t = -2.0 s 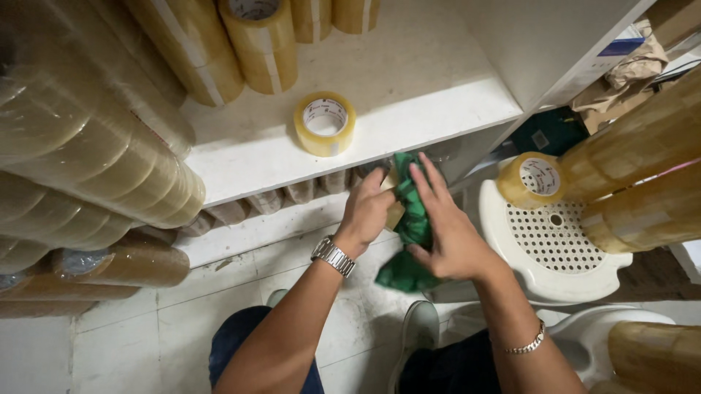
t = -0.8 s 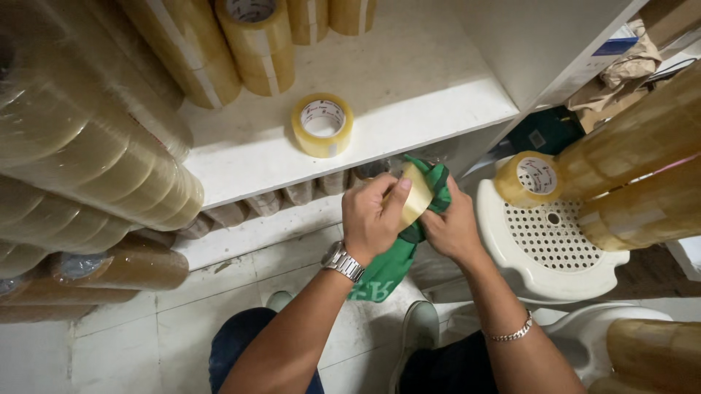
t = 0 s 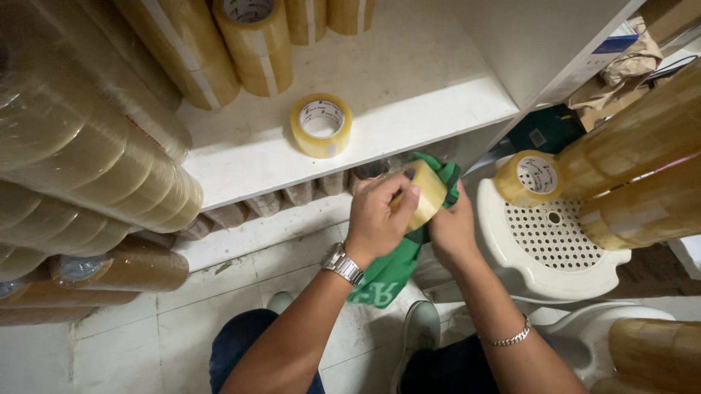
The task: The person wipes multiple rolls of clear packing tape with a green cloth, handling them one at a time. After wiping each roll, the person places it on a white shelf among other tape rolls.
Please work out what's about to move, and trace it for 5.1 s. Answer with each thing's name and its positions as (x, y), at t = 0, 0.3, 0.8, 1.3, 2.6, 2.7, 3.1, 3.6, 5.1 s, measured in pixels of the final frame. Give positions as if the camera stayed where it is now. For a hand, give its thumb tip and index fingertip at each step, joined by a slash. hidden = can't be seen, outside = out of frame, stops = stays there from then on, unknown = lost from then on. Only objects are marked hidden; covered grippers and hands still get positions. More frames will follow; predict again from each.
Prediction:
green cloth: (403, 243) (422, 226) (426, 236) (420, 243) (426, 232) (421, 240) (422, 237) (423, 233) (428, 232)
left hand: (413, 188)/(410, 196) (437, 196)/(418, 195) (443, 203)/(420, 198) (434, 208)/(425, 206) (433, 206)/(421, 204) (433, 205)/(421, 204) (435, 204)/(421, 204) (433, 205)/(417, 206) (440, 214)/(427, 196)
right hand: (418, 188)/(432, 163) (425, 193)/(439, 161) (433, 192)/(451, 159) (433, 188)/(445, 163) (435, 191)/(445, 158) (436, 192)/(446, 162) (434, 189)/(450, 159) stops

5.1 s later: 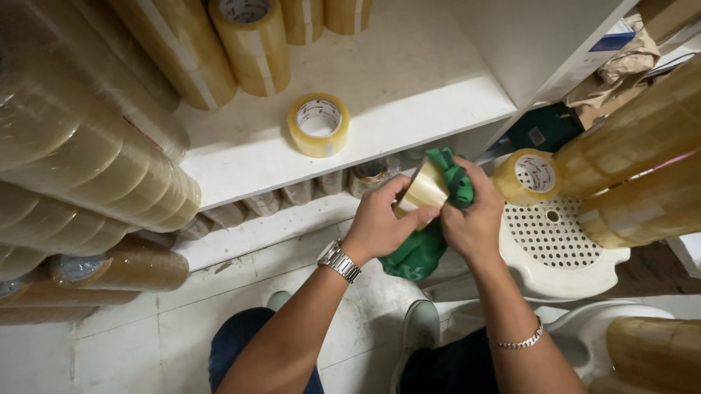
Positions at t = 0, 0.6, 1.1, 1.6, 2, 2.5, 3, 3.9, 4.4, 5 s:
green cloth: (427, 232) (428, 235) (426, 238) (425, 241) (447, 210) (446, 204) (440, 238) (441, 236) (434, 245) (434, 246)
roll of clear packing tape: (424, 192) (427, 190) (423, 194) (415, 199) (405, 186) (400, 179) (405, 184) (359, 141) (321, 99) (324, 96)
left hand: (439, 213)/(427, 196) (433, 226)/(420, 201) (437, 215)/(416, 210) (429, 188)/(416, 191) (422, 173)/(418, 181) (399, 162)/(393, 154) (403, 170)/(401, 181) (360, 143)/(347, 128) (346, 119)/(333, 106) (351, 119)/(330, 112)
right hand: (437, 189)/(454, 160) (435, 188)/(451, 161) (429, 193)/(447, 161) (428, 195)/(464, 150) (483, 153)/(458, 163) (434, 190)/(442, 165) (449, 192)/(450, 165) (432, 209)/(433, 181) (414, 204)/(412, 175) (417, 204)/(415, 177)

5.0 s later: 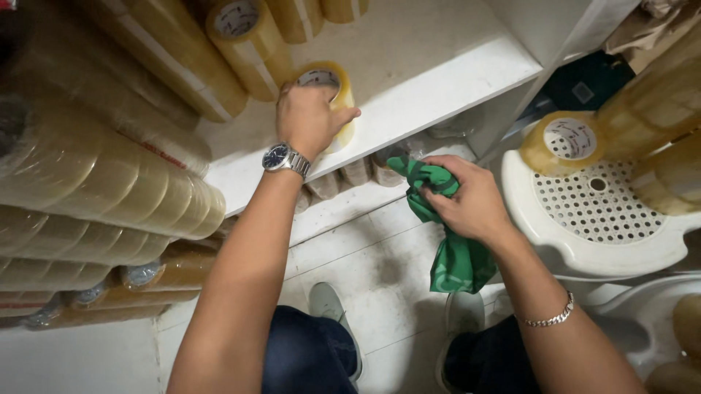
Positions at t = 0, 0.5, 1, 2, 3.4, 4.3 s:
green cloth: (447, 230) (454, 227) (456, 229) (453, 228) (461, 229) (455, 227)
roll of clear packing tape: (322, 91) (326, 94) (324, 96) (317, 98) (320, 99) (311, 107)
left hand: (351, 109)/(331, 105) (354, 113)/(327, 105) (333, 148)/(327, 123) (328, 143)/(323, 123) (335, 139)/(325, 126) (350, 129)/(284, 105)
right hand: (425, 188)/(420, 160) (422, 185)/(417, 156) (430, 187)/(429, 160) (429, 186)/(429, 159) (435, 184)/(438, 157) (438, 186)/(442, 157)

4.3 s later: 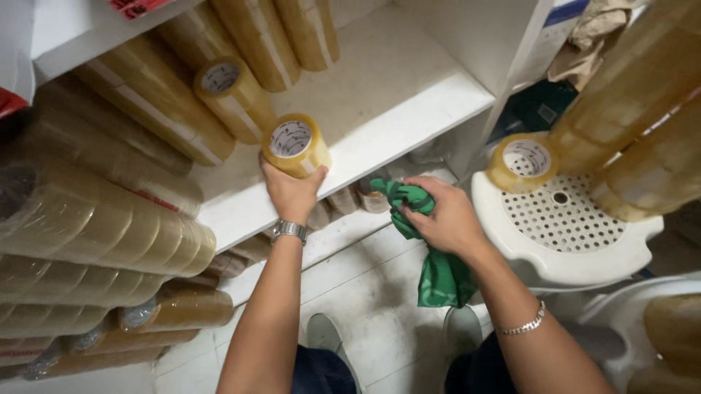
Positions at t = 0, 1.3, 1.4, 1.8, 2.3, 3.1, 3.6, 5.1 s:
green cloth: (432, 245) (440, 247) (443, 245) (474, 232) (492, 230) (444, 240) (458, 238) (409, 242)
roll of clear packing tape: (294, 144) (218, 161) stops
roll of clear packing tape: (310, 163) (239, 172) (237, 173) (235, 180) stops
roll of clear packing tape: (522, 163) (522, 163) (522, 163) (522, 163) (529, 157) (394, 181) (395, 181) (374, 216)
left hand: (331, 162)/(270, 144) (218, 182)/(216, 186) (237, 187)/(204, 184) (337, 197)/(291, 165) (426, 240)/(427, 203) (402, 219)/(395, 191) (399, 232)/(379, 189) (379, 206)/(385, 215)
right hand: (413, 208)/(413, 181) (391, 207)/(391, 183) (406, 205)/(403, 179) (481, 191)/(498, 171) (494, 180)/(504, 174) (433, 211)/(431, 198) (452, 205)/(445, 192) (401, 208)/(395, 190)

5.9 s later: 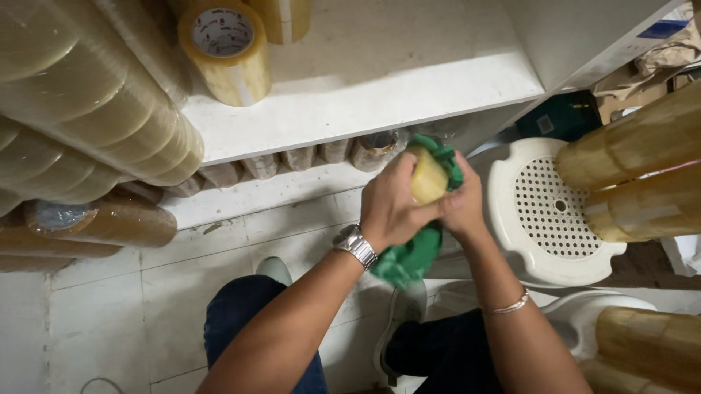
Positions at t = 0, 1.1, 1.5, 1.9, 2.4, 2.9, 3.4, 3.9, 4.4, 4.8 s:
green cloth: (418, 232) (447, 198) (440, 191) (438, 207) (432, 228) (454, 188) (441, 208) (449, 186) (452, 185) (435, 233)
roll of clear packing tape: (426, 177) (438, 166) (427, 175) (425, 183) (440, 175) (438, 178) (432, 179) (432, 181) (430, 183) (438, 181)
left hand: (458, 194)/(421, 168) (443, 173)/(431, 174) (446, 176)/(421, 189) (440, 165)/(428, 187) (451, 208)/(411, 209) (438, 158)/(432, 178) (445, 192)/(432, 194) (449, 183)/(431, 198) (442, 179)/(423, 202) (452, 199)/(421, 210)
right hand: (433, 177)/(439, 151) (433, 161)/(452, 138) (432, 168)/(442, 147) (441, 175)/(449, 144) (435, 178)/(437, 162) (455, 166)/(449, 140) (437, 176)/(449, 150) (434, 173)/(449, 148) (437, 170)/(449, 149) (445, 172)/(458, 146)

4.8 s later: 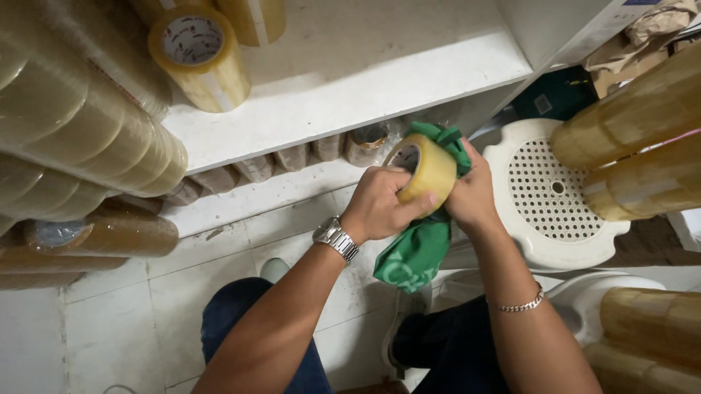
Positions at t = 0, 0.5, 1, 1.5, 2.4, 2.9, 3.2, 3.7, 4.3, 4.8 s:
green cloth: (425, 224) (444, 167) (438, 207) (436, 218) (435, 211) (435, 203) (428, 205) (430, 212) (429, 213) (438, 229)
roll of clear packing tape: (422, 172) (423, 168) (432, 166) (434, 165) (442, 154) (431, 150) (425, 150) (433, 155) (433, 154) (435, 162)
left hand: (436, 189)/(408, 202) (427, 168)/(423, 163) (429, 170)/(423, 176) (443, 192)/(433, 186) (443, 172)/(402, 123) (428, 165)/(406, 136) (427, 174)/(402, 133) (429, 174)/(407, 132) (428, 188)/(405, 132) (430, 191)/(411, 134)
right hand: (431, 161)/(441, 134) (438, 151)/(449, 125) (429, 153)/(447, 127) (434, 154)/(450, 128) (440, 144)/(463, 118) (444, 146)/(474, 119) (442, 150)/(466, 119) (440, 148)/(477, 114) (446, 153)/(459, 122) (442, 153)/(455, 126)

